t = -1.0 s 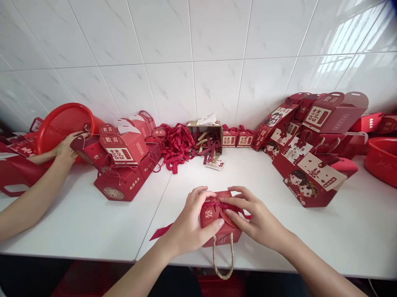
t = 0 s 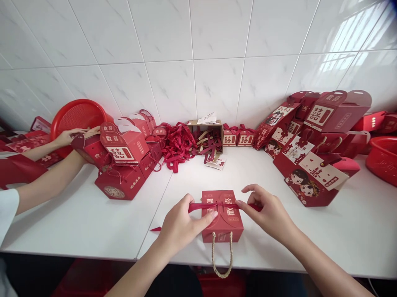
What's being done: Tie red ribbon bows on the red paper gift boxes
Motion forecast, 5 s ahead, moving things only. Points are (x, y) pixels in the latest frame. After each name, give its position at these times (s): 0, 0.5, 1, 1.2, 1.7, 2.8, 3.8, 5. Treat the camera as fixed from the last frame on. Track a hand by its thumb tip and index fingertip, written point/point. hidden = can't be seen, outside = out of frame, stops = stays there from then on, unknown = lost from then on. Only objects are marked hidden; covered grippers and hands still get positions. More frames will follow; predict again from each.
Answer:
small red gift box with rope handle and ribbon: (221, 217) (225, 219) (223, 222) (220, 219) (219, 222) (219, 222) (218, 218) (210, 231)
left hand: (213, 211)/(193, 213) (231, 213)/(224, 201) (218, 191)/(215, 184) (207, 200)/(208, 190) (202, 200)/(193, 213) (213, 198)/(213, 201) (214, 195)/(207, 193) (209, 207)/(210, 211)
right hand: (238, 200)/(242, 196) (253, 194)/(250, 204) (223, 200)/(219, 202) (220, 195)/(219, 205) (220, 197)/(215, 199) (220, 195)/(228, 200) (217, 199)/(212, 207) (232, 225)/(225, 211)

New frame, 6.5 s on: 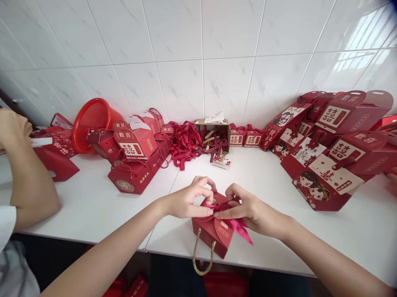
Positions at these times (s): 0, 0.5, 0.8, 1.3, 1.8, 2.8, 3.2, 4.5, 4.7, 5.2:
small red gift box with rope handle and ribbon: (214, 225) (216, 225) (218, 227) (219, 227) (222, 226) (224, 225) (225, 225) (233, 179) (252, 145) (250, 120)
left hand: (211, 215)/(206, 212) (217, 203)/(206, 206) (222, 204)/(212, 207) (225, 205)/(222, 208) (226, 213)/(223, 205) (226, 216)/(223, 208) (229, 210)/(224, 212) (211, 165)/(210, 162) (212, 172)/(211, 170) (212, 174)/(211, 172)
right hand: (229, 216)/(213, 218) (232, 219)/(215, 225) (236, 204)/(232, 207) (232, 204)/(230, 203) (237, 199)/(238, 201) (244, 200)/(243, 203) (240, 205)/(236, 199) (232, 190)/(246, 167) (247, 153)/(266, 140) (244, 120)/(258, 115)

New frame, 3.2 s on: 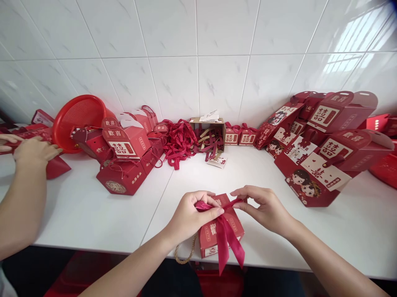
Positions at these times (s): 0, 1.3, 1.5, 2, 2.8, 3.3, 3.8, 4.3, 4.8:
small red gift box with rope handle and ribbon: (220, 226) (228, 176) (246, 142) (244, 117) (249, 118) stops
loose red satin ribbon: hidden hidden hidden hidden (176, 158) (191, 161) (206, 172) (196, 167) (195, 165)
dark red leather handle strap: hidden hidden hidden hidden hidden hidden hidden (211, 149) (208, 140)
left hand: (224, 210)/(219, 212) (206, 164)/(205, 161) (207, 171)/(206, 169) (207, 174)/(206, 171) (188, 169)/(187, 167) (205, 173)/(209, 171) (203, 177)/(204, 165) (187, 166)/(189, 155) (199, 145)/(205, 142)
right hand: (235, 204)/(231, 199) (228, 189)/(241, 166) (242, 152)/(261, 139) (239, 119)/(252, 114) (215, 165)/(215, 156) (215, 169)/(209, 180) (232, 162)/(233, 161) (212, 151)/(213, 150) (209, 141)/(211, 147)

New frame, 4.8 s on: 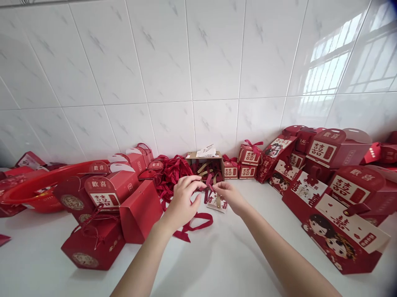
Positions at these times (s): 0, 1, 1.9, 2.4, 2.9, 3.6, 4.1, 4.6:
dark red leather handle strap: (209, 186) (222, 207) (221, 218) (228, 194) (234, 220) (228, 240) (218, 220) (239, 234)
left hand: (200, 195)/(207, 191) (223, 189)/(227, 194) (229, 202)/(227, 200) (224, 190)/(221, 190) (227, 215)/(236, 217) (222, 225)/(229, 234) (204, 208)/(209, 205) (144, 197)/(132, 184)
right hand: (210, 186)/(213, 191) (229, 197)/(225, 200) (233, 197)/(231, 204) (233, 191)/(231, 188) (242, 214)/(238, 213) (240, 230)/(222, 249) (227, 213)/(210, 217) (237, 222)/(226, 239)

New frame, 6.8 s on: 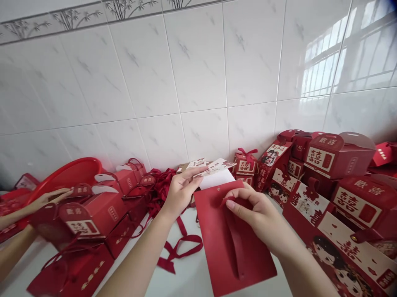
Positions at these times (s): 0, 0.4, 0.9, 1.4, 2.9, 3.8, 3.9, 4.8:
dark red leather handle strap: (236, 239) (233, 274) (241, 255) (249, 235) (217, 230) (221, 221) (223, 218) (173, 243)
plain red tapered gift box: (234, 238) (232, 278) (224, 245) (194, 240) (199, 239) (211, 250) (209, 251) (193, 263)
white wedding couple card: (211, 172) (215, 222) (216, 238) (189, 200) (218, 211) (217, 224) (219, 220) (201, 248)
left hand: (206, 175)/(210, 168) (184, 210)/(204, 208) (198, 201)/(199, 202) (174, 187)/(179, 186) (214, 218)/(216, 216) (230, 240)/(202, 192) (223, 227)/(201, 184) (168, 226)/(183, 218)
right hand: (227, 199)/(225, 205) (215, 221)/(210, 216) (218, 241)/(208, 223) (250, 219)/(250, 224) (226, 219)/(217, 220) (226, 217)/(242, 221) (226, 215)/(241, 217) (210, 269)/(217, 278)

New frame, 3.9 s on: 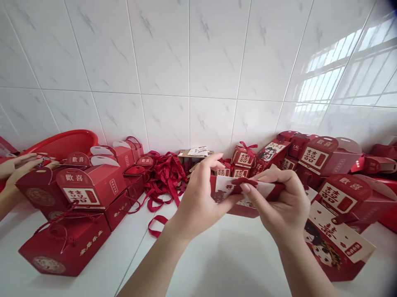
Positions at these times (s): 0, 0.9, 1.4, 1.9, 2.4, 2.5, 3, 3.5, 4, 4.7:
dark red leather handle strap: (244, 186) (205, 199) (216, 208) (222, 211) (234, 221) (235, 223) (228, 216) (225, 200) (194, 170) (277, 169)
plain red tapered gift box: (247, 202) (235, 208) (243, 209) (250, 210) (249, 203) (244, 198) (241, 201) (231, 222) (199, 215) (266, 184)
white wedding couple card: (239, 189) (228, 207) (239, 207) (248, 205) (245, 198) (242, 196) (240, 197) (230, 216) (199, 202) (268, 175)
left hand: (241, 196)/(226, 156) (203, 184)/(216, 179) (233, 205)/(247, 196) (230, 208)/(246, 203) (231, 205)/(249, 210) (229, 204)/(250, 212) (226, 206)/(241, 208) (222, 201)/(227, 173) (198, 181)/(186, 151) (182, 175)/(168, 139)
right hand: (246, 185)/(263, 185) (236, 223)/(250, 225) (239, 220)/(258, 221) (245, 218)/(265, 217) (247, 208)/(250, 194) (248, 208)/(244, 187) (244, 207)/(243, 210) (238, 209)/(240, 217) (214, 221)/(216, 181) (265, 182)/(279, 179)

